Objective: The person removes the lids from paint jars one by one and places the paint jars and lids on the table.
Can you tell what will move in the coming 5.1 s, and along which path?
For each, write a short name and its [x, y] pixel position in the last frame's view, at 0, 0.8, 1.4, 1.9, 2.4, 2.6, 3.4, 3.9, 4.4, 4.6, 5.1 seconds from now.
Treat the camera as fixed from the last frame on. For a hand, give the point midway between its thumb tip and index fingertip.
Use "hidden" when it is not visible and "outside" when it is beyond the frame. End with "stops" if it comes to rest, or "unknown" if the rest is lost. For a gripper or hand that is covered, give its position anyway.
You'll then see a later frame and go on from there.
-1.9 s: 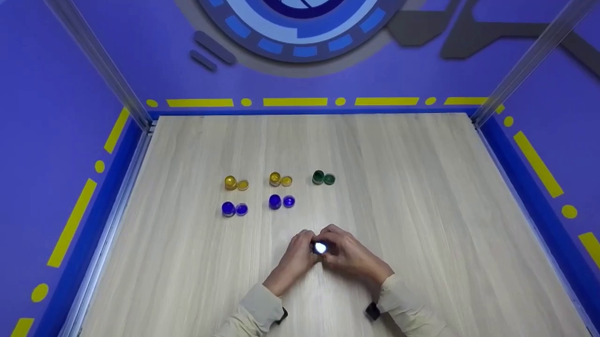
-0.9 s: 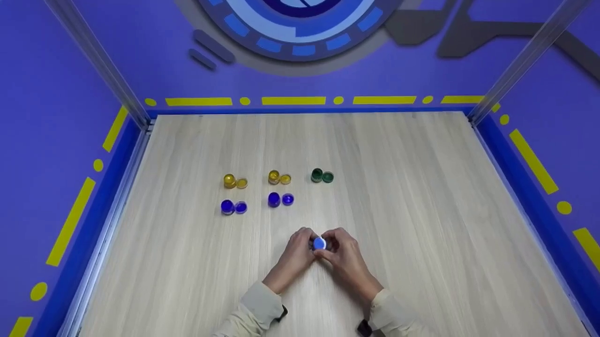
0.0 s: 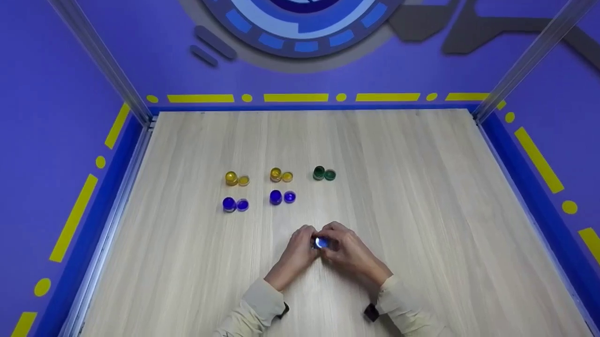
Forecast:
blue paint jar lid: [322, 242] [321, 242] [322, 241] [321, 242] [322, 243] [322, 242] [322, 242] [323, 241] [339, 238] [347, 233] [361, 222]
right hand: [322, 246] [322, 247] [321, 248] [320, 247] [320, 246] [321, 246] [321, 247] [324, 246] [342, 242] [350, 238] [364, 227]

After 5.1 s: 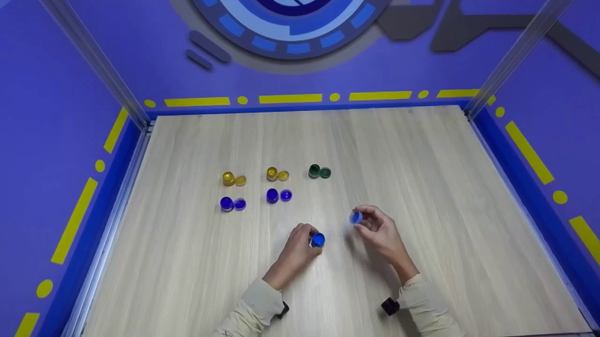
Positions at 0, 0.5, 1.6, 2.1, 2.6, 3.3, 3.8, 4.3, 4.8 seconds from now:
blue paint jar: [318, 241] [319, 238] [318, 213] [317, 204] [317, 196] [317, 192] stops
blue paint jar lid: [356, 217] [369, 211] [378, 203] [378, 201] [374, 197] [366, 193] [354, 189] [341, 190] [334, 191]
left hand: [322, 245] [324, 243] [323, 218] [322, 209] [321, 201] [321, 197] stops
right hand: [359, 222] [372, 215] [381, 208] [380, 207] [376, 202] [368, 198] [356, 193] [344, 194] [337, 193]

